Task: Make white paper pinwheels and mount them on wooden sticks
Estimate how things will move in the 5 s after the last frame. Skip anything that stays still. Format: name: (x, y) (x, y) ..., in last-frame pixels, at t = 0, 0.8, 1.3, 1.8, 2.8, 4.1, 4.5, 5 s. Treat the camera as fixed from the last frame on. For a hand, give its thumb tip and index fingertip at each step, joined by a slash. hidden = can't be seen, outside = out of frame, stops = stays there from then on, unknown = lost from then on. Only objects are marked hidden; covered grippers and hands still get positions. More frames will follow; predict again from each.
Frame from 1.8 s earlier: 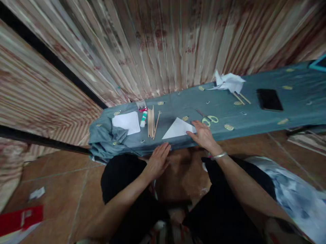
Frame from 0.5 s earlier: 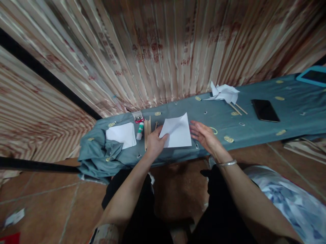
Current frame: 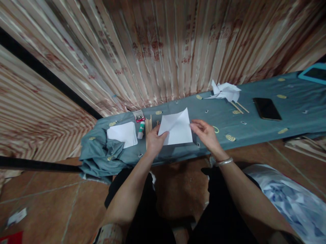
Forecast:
creased white paper square: (177, 128) (163, 120) (158, 116) (163, 118) (164, 120) (168, 123) stops
green-handled scissors: (211, 129) (198, 126) (183, 139) (180, 142) stops
left hand: (168, 133)/(167, 126) (156, 125)/(154, 119) (150, 122)/(148, 117) (155, 123)/(154, 117) (155, 124)/(154, 118) (159, 126)/(158, 123) (160, 127)/(158, 123) (162, 128)/(159, 124)
right hand: (191, 125)/(190, 123) (201, 130)/(200, 127) (187, 146)/(180, 142) (184, 148)/(178, 144) (182, 150)/(178, 145) (182, 150)/(179, 146) (182, 150)/(180, 147) (181, 150)/(181, 150)

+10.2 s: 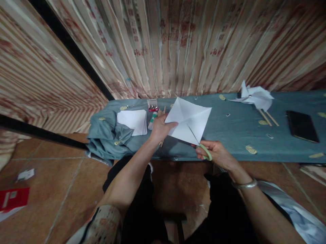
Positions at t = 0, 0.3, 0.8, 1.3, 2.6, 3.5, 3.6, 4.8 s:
creased white paper square: (187, 121) (184, 115) (180, 104) (177, 100) (187, 101) (187, 102) (187, 103) (192, 106)
green-handled scissors: (199, 144) (199, 146) (190, 144) (191, 142) (195, 135) (195, 136) (195, 136) (198, 135)
left hand: (177, 124)/(176, 118) (175, 120)/(174, 116) (178, 116)/(174, 112) (179, 112)/(174, 111) (191, 114)/(185, 111) (187, 114)/(184, 112) (188, 115)/(185, 113) (191, 119)/(188, 118)
right hand: (194, 152)/(191, 150) (196, 151)/(192, 149) (185, 153)/(182, 149) (188, 149)/(183, 148) (193, 141)/(187, 142) (192, 143)/(188, 142) (193, 142)/(188, 142) (193, 141)/(190, 140)

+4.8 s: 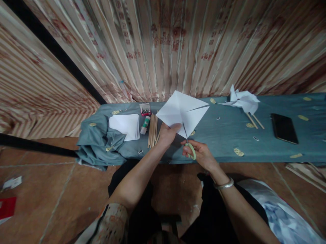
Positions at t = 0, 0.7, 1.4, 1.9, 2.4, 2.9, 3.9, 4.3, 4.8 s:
creased white paper square: (182, 113) (183, 113) (185, 116) (185, 115) (186, 116) (185, 116) (186, 118) (180, 119) (191, 126)
green-handled scissors: (187, 141) (189, 141) (190, 140) (190, 140) (191, 141) (190, 141) (204, 133) (205, 132) (214, 128)
left hand: (181, 125)/(179, 124) (183, 127)/(180, 126) (185, 129)/(182, 130) (185, 129)/(182, 129) (185, 130)/(183, 130) (185, 129)/(182, 130) (187, 129)/(183, 126) (183, 130)/(180, 126) (178, 128)/(177, 126)
right hand: (182, 148)/(181, 146) (182, 148)/(180, 145) (184, 147)/(182, 145) (184, 146)/(182, 145) (185, 146)/(184, 147) (184, 147)/(183, 147) (191, 136)/(195, 133) (194, 137)/(197, 131) (200, 135)/(203, 129)

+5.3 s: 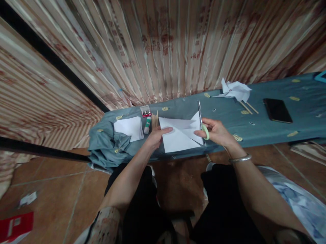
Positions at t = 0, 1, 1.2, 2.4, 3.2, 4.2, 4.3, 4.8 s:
creased white paper square: (181, 133) (156, 108) (159, 108) (161, 107) (158, 107) (162, 110) (162, 109) (165, 111)
green-handled scissors: (202, 123) (169, 140) (168, 138) (168, 138) (168, 138) (171, 136) stops
left hand: (174, 129)/(173, 128) (147, 108)/(146, 109) (149, 109)/(148, 109) (151, 108)/(150, 108) (148, 109)/(147, 108) (152, 111)/(152, 111) (152, 111)/(152, 111) (156, 111)/(155, 112)
right hand: (194, 135)/(196, 129) (166, 146)/(163, 144) (165, 144)/(162, 144) (165, 143)/(162, 143) (163, 144)/(162, 144) (166, 142)/(166, 142) stops

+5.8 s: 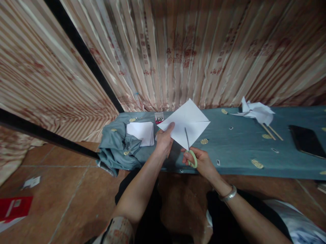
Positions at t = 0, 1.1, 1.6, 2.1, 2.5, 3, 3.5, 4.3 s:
creased white paper square: (185, 123) (188, 126) (187, 125) (186, 124) (187, 125) (187, 127) (177, 120) (199, 132)
green-handled scissors: (189, 148) (191, 149) (190, 149) (190, 149) (190, 149) (192, 150) (198, 147) (214, 138)
left hand: (176, 122)/(174, 122) (179, 125)/(178, 125) (178, 124)/(176, 125) (178, 124)/(176, 126) (178, 125)/(176, 126) (179, 126)/(176, 126) (171, 121)/(168, 120) (191, 135)/(189, 129)
right hand: (183, 153)/(181, 154) (186, 152)/(185, 156) (184, 152)/(182, 155) (184, 152)/(182, 155) (184, 152)/(182, 156) (184, 153)/(184, 156) (195, 150)/(189, 150) (203, 147)/(205, 139)

